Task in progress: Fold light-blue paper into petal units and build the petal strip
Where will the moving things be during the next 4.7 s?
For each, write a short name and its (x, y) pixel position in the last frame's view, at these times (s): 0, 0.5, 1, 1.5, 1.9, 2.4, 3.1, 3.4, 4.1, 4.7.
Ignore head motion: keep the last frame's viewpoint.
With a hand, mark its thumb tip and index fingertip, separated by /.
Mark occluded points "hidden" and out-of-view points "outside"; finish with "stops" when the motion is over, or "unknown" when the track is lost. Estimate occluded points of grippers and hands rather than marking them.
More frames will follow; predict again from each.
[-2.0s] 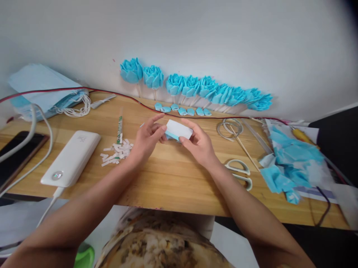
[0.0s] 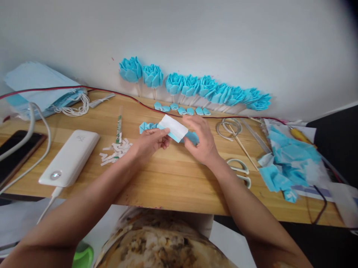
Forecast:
light-blue and white paper piece: (173, 129) (179, 165) (180, 162) stops
thin white tape roll: (231, 127) (231, 127) (235, 128) (193, 157) (185, 127) (188, 131) (187, 133) (191, 140) (189, 133) (180, 134)
white-handled scissors: (236, 172) (236, 172) (236, 172) (227, 170) (222, 168) (225, 170) (232, 165) (219, 139) (203, 147) (227, 158)
left hand: (173, 130)/(169, 137) (180, 165)/(167, 171) (175, 136)/(166, 147) (192, 161)/(197, 159) (178, 132)/(175, 140) (175, 135)/(172, 146) (177, 134)/(172, 149) (183, 144)/(178, 157) (178, 133)/(179, 137) (171, 129)/(169, 139)
right hand: (187, 137)/(180, 120) (243, 123)/(239, 115) (230, 137)/(228, 138) (206, 161)/(201, 158) (231, 175)/(226, 167) (237, 176)/(224, 165) (221, 186)/(220, 152) (205, 145)/(212, 130) (190, 151)/(194, 139) (225, 173)/(207, 155)

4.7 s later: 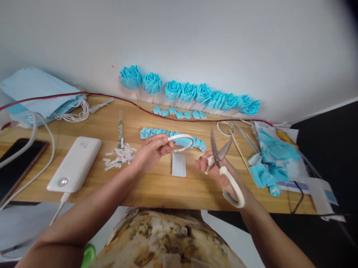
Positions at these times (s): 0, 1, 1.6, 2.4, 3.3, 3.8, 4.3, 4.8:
white-handled scissors: (220, 165) (191, 171) (186, 163) (184, 179) (202, 174) (203, 170) (199, 180) (236, 183)
left hand: (171, 138)/(170, 146) (168, 131)/(166, 142) (172, 136)/(167, 148) (177, 140)/(178, 146) (175, 140)/(175, 148) (175, 142)/(171, 152) (180, 146)/(181, 148) (175, 137)/(174, 137)
right hand: (219, 177)/(204, 161) (192, 168)/(170, 173) (187, 154)/(164, 157) (174, 183)/(161, 175) (198, 171)/(177, 176) (198, 163)/(175, 170) (189, 178)/(170, 179) (233, 180)/(219, 172)

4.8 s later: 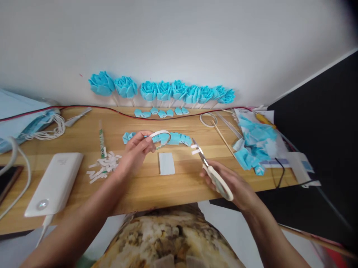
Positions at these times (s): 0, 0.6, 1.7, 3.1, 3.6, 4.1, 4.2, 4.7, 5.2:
light-blue and white paper piece: (167, 164) (167, 164) (167, 164) (153, 142) (155, 145) (157, 144) (157, 143) (154, 137) (147, 137)
thin white tape roll: (159, 138) (211, 121) (204, 121) stops
white-handled scissors: (210, 170) (236, 199) (194, 167) stops
left hand: (153, 137)/(154, 136) (213, 124)/(216, 120) (158, 150)/(162, 145) (151, 140)/(153, 139) (154, 141)/(157, 141) (158, 149)/(157, 135) (157, 148)/(156, 135) (150, 141)/(149, 130) (145, 136)/(146, 141)
right hand: (216, 168)/(204, 163) (237, 191)/(231, 203) (169, 152)/(168, 153) (162, 149)/(161, 150) (164, 148)/(165, 150) (165, 148)/(166, 151) (165, 148)/(166, 149) (157, 146)/(156, 129) (164, 142)/(150, 131)

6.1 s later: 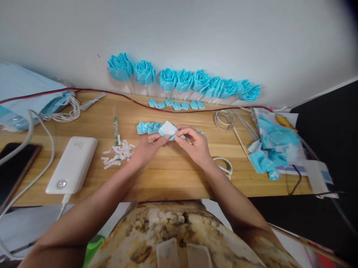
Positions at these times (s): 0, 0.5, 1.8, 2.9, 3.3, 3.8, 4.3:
light-blue and white paper piece: (168, 130) (171, 131) (177, 145) (172, 145) (172, 143) (178, 135) (177, 136)
left hand: (172, 135)/(170, 144) (173, 135)/(172, 142) (175, 143)/(170, 151) (170, 136)/(170, 142) (171, 136)/(170, 142) (172, 138)/(171, 142) (172, 134)/(169, 144)
right hand: (175, 138)/(176, 138) (177, 137)/(178, 126) (176, 139)/(175, 135) (177, 144)/(169, 141) (173, 140)/(175, 146) (178, 137)/(182, 144) (177, 138)/(184, 144)

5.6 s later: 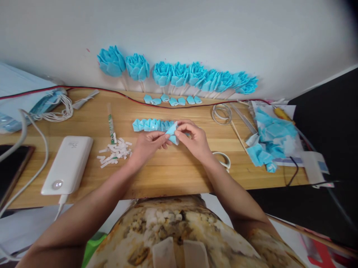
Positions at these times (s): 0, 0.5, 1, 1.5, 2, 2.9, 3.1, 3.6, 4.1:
right hand: (176, 133)/(177, 135) (174, 133)/(177, 137) (173, 136)/(175, 136) (172, 134)/(175, 137) (173, 133)/(172, 133) (171, 136)/(179, 142) (171, 136)/(174, 137) (172, 134)/(174, 135) (174, 134)/(168, 134)

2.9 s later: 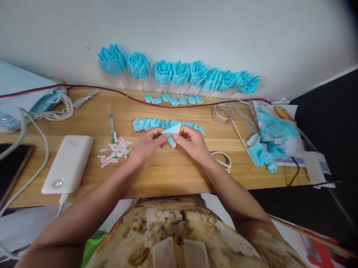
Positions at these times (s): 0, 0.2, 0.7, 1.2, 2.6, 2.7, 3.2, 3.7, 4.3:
light-blue and white paper piece: (172, 134) (172, 137) (172, 138) (169, 137) (164, 132) (164, 132) (167, 135) (168, 135) (163, 132)
left hand: (172, 134)/(168, 138) (174, 137)/(168, 140) (176, 138)/(169, 140) (173, 136)/(171, 137) (166, 129)/(167, 129) (166, 129)/(167, 128) (169, 132)/(167, 136) (171, 133)/(168, 138) (166, 128)/(164, 129)
right hand: (172, 135)/(180, 141) (172, 135)/(175, 136) (173, 133)/(174, 134) (175, 133)/(169, 133) (176, 134)/(167, 131) (175, 134)/(165, 134) (176, 131)/(176, 135) (174, 134)/(177, 136) (174, 135)/(164, 130)

